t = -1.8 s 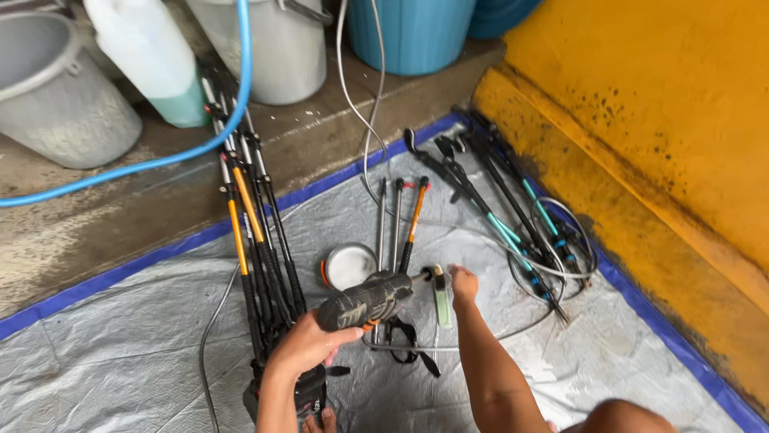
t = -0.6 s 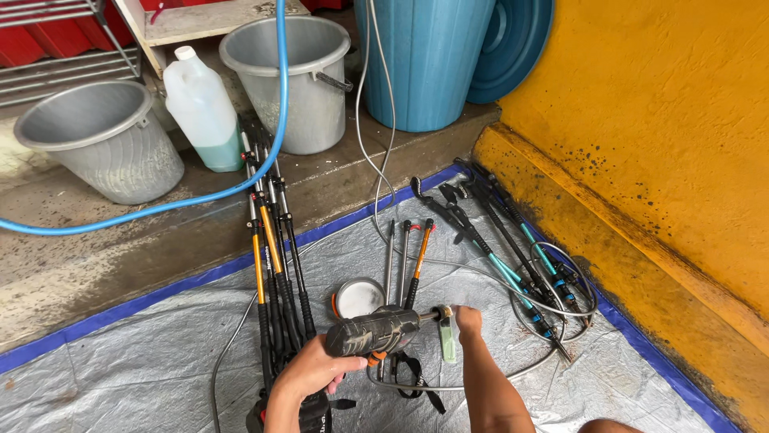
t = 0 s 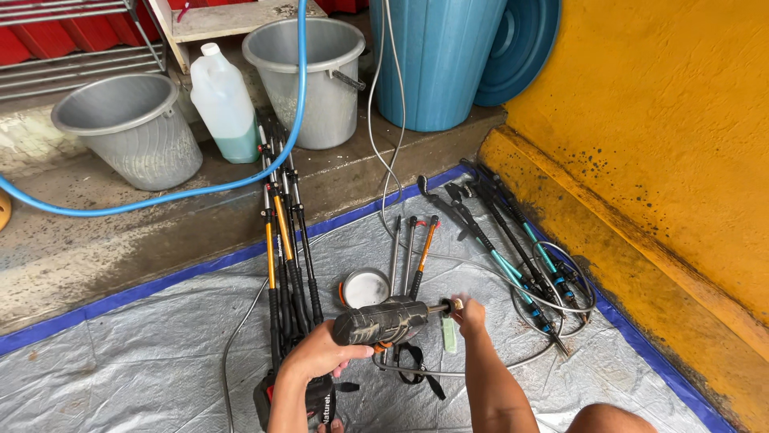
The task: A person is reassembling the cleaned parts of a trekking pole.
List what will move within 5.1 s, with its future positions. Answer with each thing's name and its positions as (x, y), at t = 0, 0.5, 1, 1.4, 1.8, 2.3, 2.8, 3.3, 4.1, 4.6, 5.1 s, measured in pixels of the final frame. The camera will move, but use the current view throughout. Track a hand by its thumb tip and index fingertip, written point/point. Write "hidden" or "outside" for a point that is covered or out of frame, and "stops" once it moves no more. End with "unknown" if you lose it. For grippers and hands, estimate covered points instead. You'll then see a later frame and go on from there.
black cordless pressure washer gun: (383, 322) (389, 322) (390, 327) (392, 326) (432, 290) (531, 293) (529, 300) (547, 304) (537, 292) stops
orange pole section with black grip: (419, 269) (419, 269) (419, 269) (419, 269) (419, 269) (419, 269) (423, 282) (421, 288) (433, 286) (445, 282) (429, 254)
left hand: (370, 354)/(353, 359) (377, 359)/(368, 360) (378, 366)/(370, 369) (390, 349)/(378, 351) (445, 293)/(436, 285) (507, 313)/(497, 300) (427, 316)/(419, 314) (419, 324)/(411, 311) (438, 326)/(436, 318) (453, 336)/(451, 335) (435, 277)/(442, 282)
right hand: (457, 296)/(453, 295) (462, 293)/(458, 288) (469, 294)/(468, 291) (466, 297)/(460, 296) (421, 330)/(430, 294) (516, 305)/(515, 318) (521, 307)/(520, 315) (534, 306)/(537, 323) (436, 321)/(442, 314) (447, 304)/(443, 300) (438, 325)/(433, 318)

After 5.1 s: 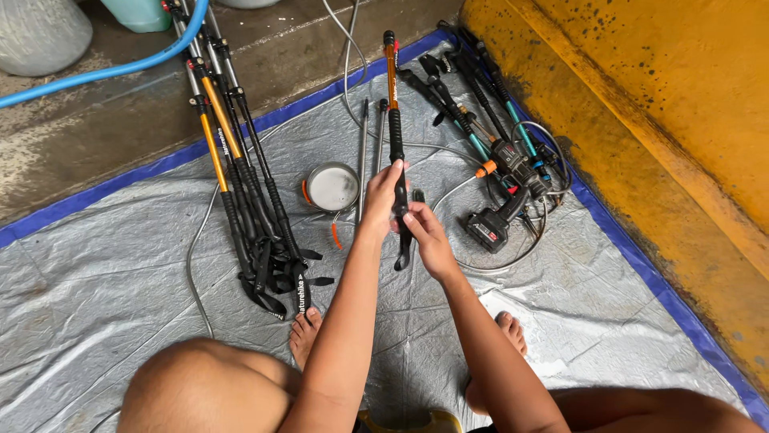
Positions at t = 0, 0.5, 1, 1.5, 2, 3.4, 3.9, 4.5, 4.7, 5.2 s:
orange pole section with black grip: (395, 135) (400, 109) (401, 117) (391, 99) (406, 100) (424, 95) (416, 97) (429, 154) (402, 199) (394, 272)
left hand: (402, 161)/(410, 167) (400, 156)/(407, 160) (399, 158)/(410, 156) (389, 150)/(394, 157) (400, 153)/(408, 156) (408, 159)/(421, 153) (405, 161)/(417, 157) (416, 199)/(423, 215) (390, 183)/(385, 178) (403, 190)/(399, 175)
right hand: (406, 214)/(401, 206) (397, 210)/(392, 227) (399, 227)/(392, 242) (399, 240)/(395, 252) (402, 233)/(404, 247) (395, 245)/(405, 248) (402, 245)/(402, 244) (416, 168)/(419, 167) (396, 212)/(395, 206) (420, 198)/(416, 199)

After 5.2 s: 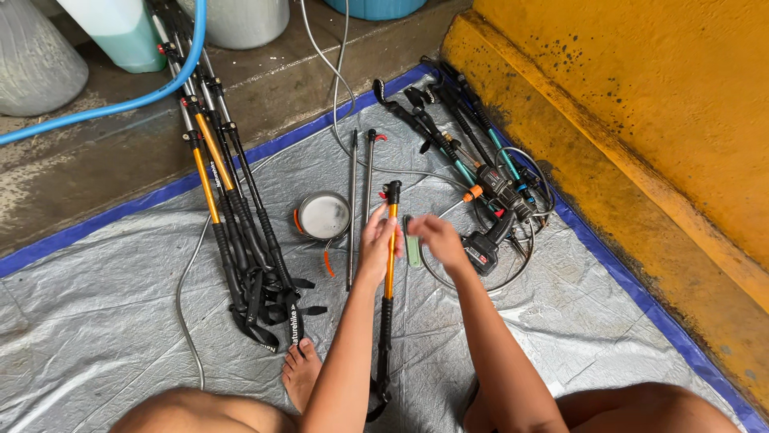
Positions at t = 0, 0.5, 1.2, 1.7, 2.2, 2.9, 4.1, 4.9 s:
orange pole section with black grip: (388, 301) (383, 328) (372, 322) (359, 321) (361, 317) (364, 319) (358, 293) (339, 284)
silver pole section with red clamp: (368, 200) (368, 200) (368, 200) (361, 190) (379, 169) (405, 178) (349, 181) (329, 184)
left hand: (395, 219)/(391, 204) (394, 224)/(392, 218) (361, 227)/(376, 239) (337, 234)/(350, 240) (349, 219)/(360, 228) (350, 210)/(362, 223) (379, 202)/(387, 220) (342, 184)/(346, 205)
right hand: (411, 226)/(407, 227) (392, 204)/(385, 201) (386, 216)/(381, 214) (359, 254)/(372, 256) (400, 222)/(400, 235) (413, 225)/(413, 243) (375, 238)/(379, 225) (399, 231)/(406, 229)

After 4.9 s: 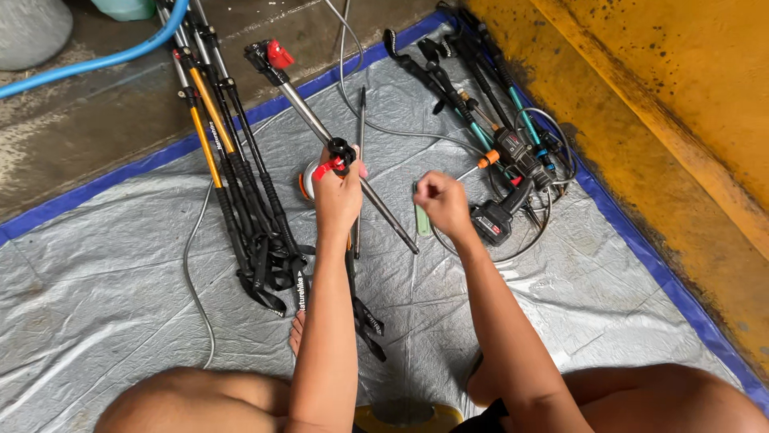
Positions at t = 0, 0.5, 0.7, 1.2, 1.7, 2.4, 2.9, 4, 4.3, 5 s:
orange pole section with black grip: (350, 259) (376, 255) (370, 248) (369, 241) (367, 245) (359, 238) (369, 250) (409, 286) (416, 286) (405, 299)
silver pole section with red clamp: (339, 154) (367, 133) (366, 133) (366, 139) (360, 143) (340, 141) (357, 179) (402, 59) outside outside
left hand: (353, 149)/(357, 173) (387, 166)/(393, 190) (382, 156)/(377, 156) (381, 154)/(376, 166) (374, 159)/(372, 158) (345, 151)/(341, 128) (348, 146)/(362, 155) (423, 183)/(393, 172) (447, 192)/(438, 199) (441, 202)/(442, 200)
right hand: (414, 200)/(421, 199) (383, 210)/(390, 216) (385, 216)/(398, 229) (403, 167)/(386, 175) (422, 230)/(423, 231) (418, 259)/(416, 263) (389, 262)/(392, 259) (421, 154)/(424, 162) (434, 87)/(422, 90) (452, 96)/(438, 95)

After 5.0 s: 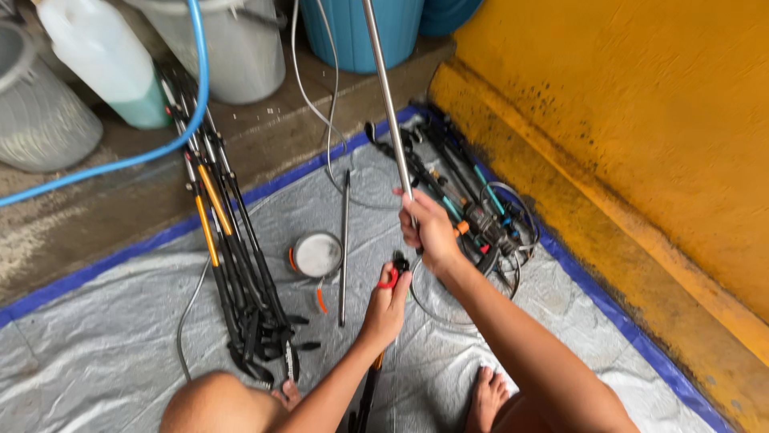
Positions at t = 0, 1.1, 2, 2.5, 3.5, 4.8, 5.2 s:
silver pole section with red clamp: (392, 120) (391, 121) (377, 132) (373, 120) (356, 126) stops
left hand: (404, 277)/(406, 274) (389, 244)/(390, 248) (387, 247)/(392, 251) (362, 239)/(378, 232) (353, 237)/(356, 216) (361, 243)/(365, 224) (357, 244)/(355, 219)
right hand: (404, 195)/(394, 193) (383, 171)/(381, 189) (375, 191)/(372, 209) (379, 195)/(367, 203) (371, 241)/(373, 233) (378, 237)/(378, 226) (377, 246)/(374, 234)

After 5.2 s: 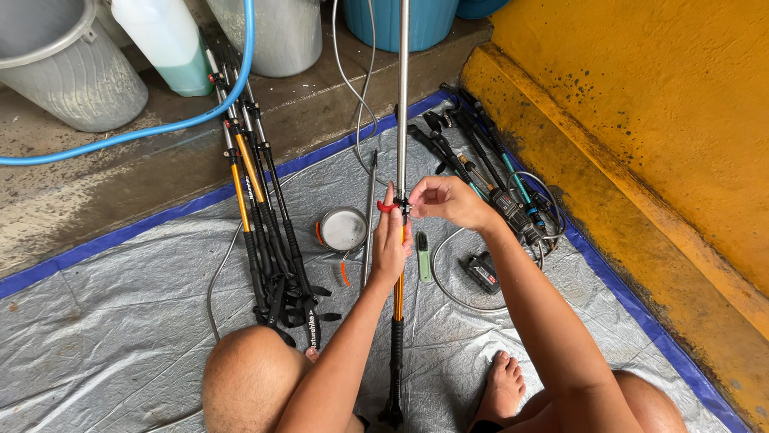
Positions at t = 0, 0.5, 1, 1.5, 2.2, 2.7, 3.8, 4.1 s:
orange pole section with black grip: (398, 319) (396, 319) (395, 325) (393, 330) (394, 334) (403, 342) (397, 348) (398, 346)
silver pole section with red clamp: (404, 96) (404, 99) (426, 104) (426, 102) (424, 98) (410, 109) (413, 148) (416, 151)
left hand: (395, 209)/(393, 187) (391, 210)/(395, 188) (402, 218)/(415, 206) (408, 215)/(417, 240) (409, 217)/(416, 241) (405, 228)/(415, 251) (406, 237)/(411, 256) (407, 234)/(415, 248)
right hand: (412, 213)/(410, 202) (413, 194)/(412, 188) (408, 172)/(406, 170) (405, 178)/(405, 174) (403, 185)/(406, 189) (400, 189)/(398, 189) (401, 207)/(398, 208) (399, 213)/(399, 218)

